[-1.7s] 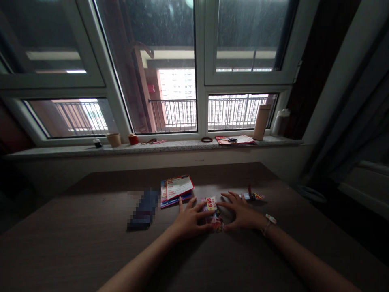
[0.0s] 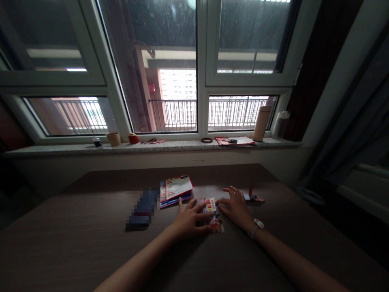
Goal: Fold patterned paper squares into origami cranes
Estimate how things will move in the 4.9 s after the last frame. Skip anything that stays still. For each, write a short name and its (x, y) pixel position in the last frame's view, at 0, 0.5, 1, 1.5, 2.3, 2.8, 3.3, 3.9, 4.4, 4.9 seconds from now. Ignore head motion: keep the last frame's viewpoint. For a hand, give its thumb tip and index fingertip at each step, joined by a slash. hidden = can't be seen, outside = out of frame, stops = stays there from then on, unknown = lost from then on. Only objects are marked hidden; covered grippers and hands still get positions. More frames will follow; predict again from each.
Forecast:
patterned paper square: (212, 215) (212, 215) (212, 215) (212, 213) (207, 208) (207, 206) (208, 208) (211, 207) (213, 203) (210, 206)
right hand: (220, 206)/(217, 203) (220, 205)/(216, 198) (220, 205)/(216, 201) (220, 203)/(216, 196) (215, 217)/(211, 212) (216, 221)/(211, 216) (218, 213)/(214, 212) (225, 205)/(217, 191) (229, 203)/(221, 197) (222, 211)/(218, 210)

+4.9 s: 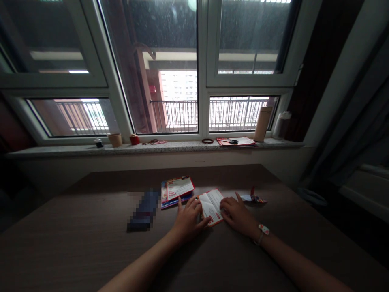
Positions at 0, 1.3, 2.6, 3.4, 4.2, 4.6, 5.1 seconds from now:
left hand: (209, 220)/(206, 211) (210, 223)/(212, 213) (204, 214)/(205, 202) (207, 216)/(209, 208) stops
right hand: (224, 212)/(220, 210) (220, 230)/(217, 213) (225, 209)/(221, 194) (223, 207)/(218, 205) (219, 213)/(215, 208) (219, 214)/(215, 207) (218, 213)/(214, 205)

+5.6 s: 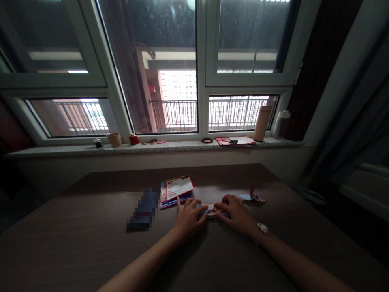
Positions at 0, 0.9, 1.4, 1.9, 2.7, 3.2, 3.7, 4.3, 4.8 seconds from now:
patterned paper square: (211, 210) (211, 210) (211, 210) (213, 210) (217, 213) stops
left hand: (206, 214)/(209, 208) (206, 213)/(209, 207) (206, 215)/(209, 207) (207, 216)/(209, 207) (213, 226)/(215, 218) stops

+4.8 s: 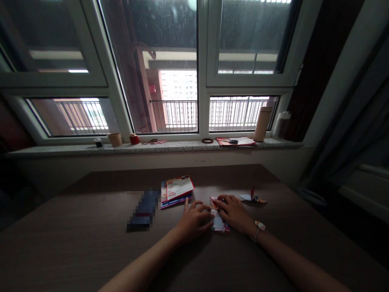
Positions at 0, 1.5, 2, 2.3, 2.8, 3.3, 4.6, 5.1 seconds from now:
left hand: (212, 226)/(215, 219) (212, 225)/(215, 219) (213, 226)/(216, 214) (213, 225)/(215, 214) (213, 213)/(212, 210) (213, 212)/(213, 207) (214, 214)/(215, 203) (215, 215)/(214, 202)
right hand: (221, 210)/(212, 200) (221, 211)/(213, 201) (221, 209)/(213, 201) (220, 210)/(214, 202) (221, 210)/(214, 202) (221, 211)/(216, 203) (223, 211)/(219, 209) (221, 216)/(218, 208)

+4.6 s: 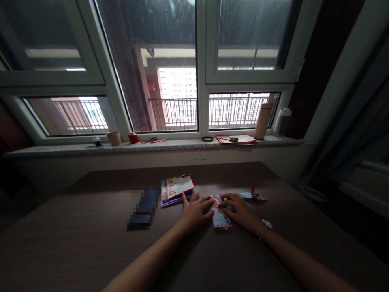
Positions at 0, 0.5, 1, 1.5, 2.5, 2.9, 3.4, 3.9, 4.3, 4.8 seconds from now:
right hand: (223, 209)/(219, 207) (221, 214)/(218, 206) (222, 218)/(218, 206) (222, 217)/(217, 205) (224, 212)/(217, 204) (224, 211)/(216, 204) (224, 208)/(222, 203) stops

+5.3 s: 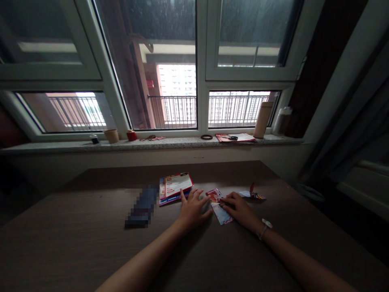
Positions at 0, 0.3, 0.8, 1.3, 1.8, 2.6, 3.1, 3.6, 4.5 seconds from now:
left hand: (212, 211)/(212, 199) (212, 214)/(215, 209) (212, 214)/(216, 209) (212, 214)/(216, 209) (211, 212)/(215, 207) (211, 212)/(214, 202) (211, 213)/(211, 201) stops

